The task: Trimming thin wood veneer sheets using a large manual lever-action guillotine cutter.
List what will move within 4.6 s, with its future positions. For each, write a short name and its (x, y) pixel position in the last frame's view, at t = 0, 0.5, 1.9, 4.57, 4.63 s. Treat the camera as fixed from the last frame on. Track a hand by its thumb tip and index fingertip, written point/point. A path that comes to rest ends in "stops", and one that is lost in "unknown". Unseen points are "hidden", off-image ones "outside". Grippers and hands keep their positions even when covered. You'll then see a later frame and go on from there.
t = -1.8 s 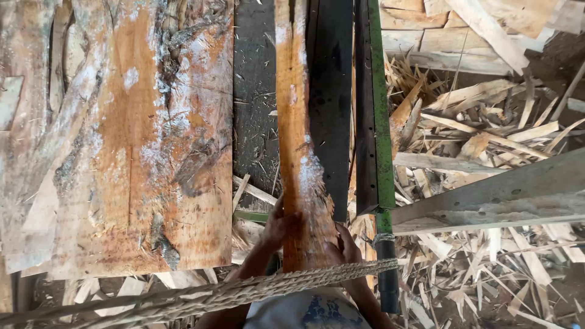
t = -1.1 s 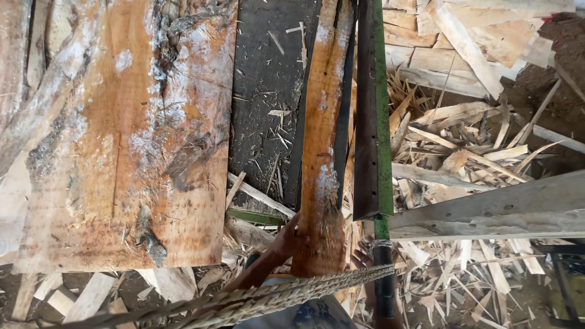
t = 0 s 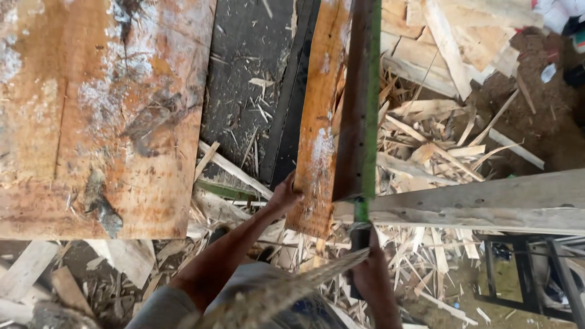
long orange wood veneer strip: (322, 114) (323, 110) (344, 118) (340, 115) (341, 114)
green guillotine blade lever with black handle: (364, 133) (359, 134) (378, 145) (349, 137) (349, 137)
left hand: (302, 194)/(297, 166) (300, 185)/(295, 163) (403, 257)/(410, 256) (284, 211)/(290, 205) (294, 205)/(300, 196)
right hand: (348, 246)/(358, 223) (335, 245)/(350, 225) (361, 260)/(366, 242) (313, 249)/(313, 245) (303, 248)/(306, 240)

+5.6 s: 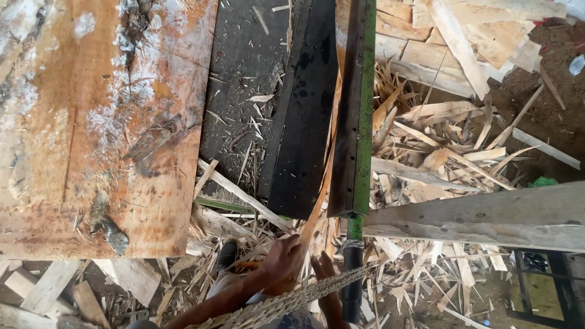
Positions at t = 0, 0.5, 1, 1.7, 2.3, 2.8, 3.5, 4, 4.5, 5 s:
long orange wood veneer strip: (333, 137) (303, 169) (262, 163) (250, 164) (258, 180) (265, 209) (207, 226) (118, 219) (268, 107) (298, 127)
left hand: (300, 244)/(300, 248) (254, 254)/(261, 253) (183, 213)/(185, 201) (183, 198)/(182, 187) (213, 188)/(223, 185) (233, 217)/(247, 210) (55, 243)/(78, 240) unknown
right hand: (315, 272)/(314, 258) (285, 260)/(287, 252) (245, 243)/(248, 237) (234, 196)/(241, 190) (223, 234)/(224, 229) (295, 233)/(294, 231) (274, 232)/(287, 215) (209, 244)/(216, 219) (260, 165)/(262, 162) (274, 224)/(304, 213)

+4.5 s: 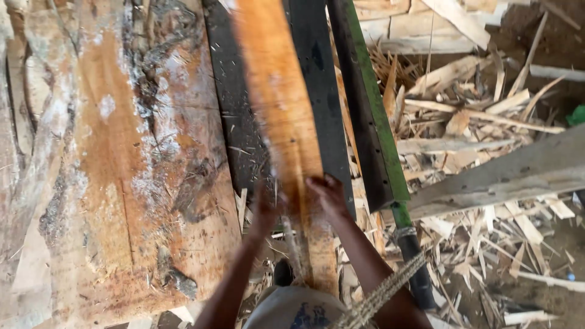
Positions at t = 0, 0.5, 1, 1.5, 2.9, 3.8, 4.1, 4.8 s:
long orange wood veneer strip: (288, 128) (317, 136) (317, 138) (300, 134) (215, 170) (192, 162) (196, 147) (199, 162)
green guillotine blade lever with black handle: (377, 137) (377, 137) (377, 137) (377, 137) (361, 133) (364, 138) (377, 137) (384, 142)
left hand: (281, 201)/(273, 183) (303, 211)/(301, 204) (295, 181)/(295, 179) (315, 178)/(307, 173) (240, 170)/(234, 170) (230, 170)/(222, 165) (229, 156)/(219, 150) (217, 171)/(207, 168)
right hand: (306, 183)/(306, 179) (332, 232)/(356, 213) (339, 236)/(338, 235) (302, 208)/(303, 203) (378, 258)/(386, 222) (371, 244)/(376, 229) (386, 245)/(394, 235) (391, 254)/(398, 228)

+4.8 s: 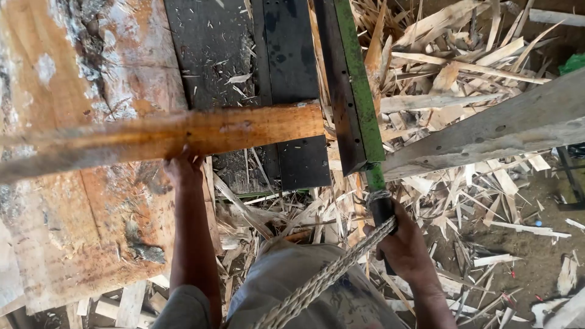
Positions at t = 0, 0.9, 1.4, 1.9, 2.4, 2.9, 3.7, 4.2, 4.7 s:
long orange wood veneer strip: (165, 137) (153, 112) (259, 99) (272, 121) (287, 121) (289, 110) (297, 110) (300, 111) (301, 101)
left hand: (186, 145)/(175, 143) (153, 125)/(139, 112) (252, 89)/(255, 76) (278, 164)/(279, 162) (295, 158)/(293, 153) (295, 172)/(281, 148) (303, 172)/(296, 144) (307, 173)/(289, 147) (301, 149)/(286, 126)
right hand: (367, 227)/(375, 200) (392, 222)/(379, 213) (362, 226)/(370, 213) (367, 226)/(375, 214) (365, 226)/(374, 210) stops

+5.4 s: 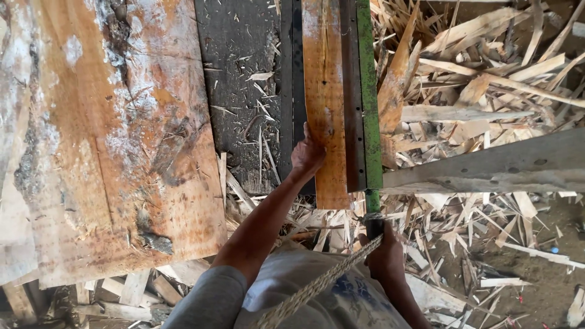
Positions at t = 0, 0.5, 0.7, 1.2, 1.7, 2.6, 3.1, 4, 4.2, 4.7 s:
long orange wood veneer strip: (325, 101) (319, 107) (321, 99) (325, 78) (320, 67) (320, 67) (320, 67) (315, 67) (304, 88) (306, 144)
green guillotine blade lever with black handle: (367, 123) (363, 123) (366, 122) (367, 119) (362, 120) (361, 122) (352, 124) (342, 120) (345, 129) (359, 156)
left hand: (319, 146)/(300, 121) (312, 139)/(297, 119) (312, 122)/(298, 104) (317, 94)/(300, 72) (331, 111)/(324, 92) (404, 226)/(394, 221) (354, 175)/(358, 167) (317, 123)/(312, 119) (302, 143)/(300, 139) (297, 207)/(307, 208)
right hand: (362, 237)/(376, 224) (359, 238)/(375, 223) (358, 241)/(374, 228) (362, 238)/(377, 225) (359, 238)/(372, 225) (364, 223)/(364, 225) (360, 233)/(371, 220) (362, 239)/(369, 232) (377, 251)/(373, 228) (333, 214)/(331, 207)

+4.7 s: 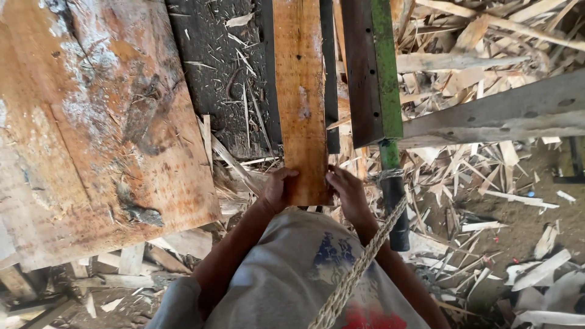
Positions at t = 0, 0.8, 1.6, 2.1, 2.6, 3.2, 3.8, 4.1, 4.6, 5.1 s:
long orange wood veneer strip: (302, 96) (305, 104) (301, 85) (292, 82) (277, 85) (274, 61) (229, 62) (233, 61) (226, 71) (229, 77)
green guillotine blade lever with black handle: (378, 87) (378, 87) (378, 87) (378, 87) (378, 87) (378, 87) (342, 56) (344, 53) (356, 60) (395, 57)
left hand: (294, 170)/(304, 171) (310, 169)/(309, 166) (304, 169)/(306, 164) (286, 179)/(288, 172) (278, 165)/(280, 161) (264, 159)/(262, 147) (169, 145)/(184, 140) (209, 111)/(222, 109) (179, 93)/(178, 89) (207, 94)/(204, 90)
right hand: (333, 175)/(330, 168) (331, 162)/(324, 160) (322, 168)/(319, 158) (323, 160)/(338, 137) (309, 191)/(308, 187) (390, 181)/(370, 159) (360, 199)/(371, 177) (360, 199)/(372, 179) (362, 198)/(376, 173) (409, 205)/(414, 175)

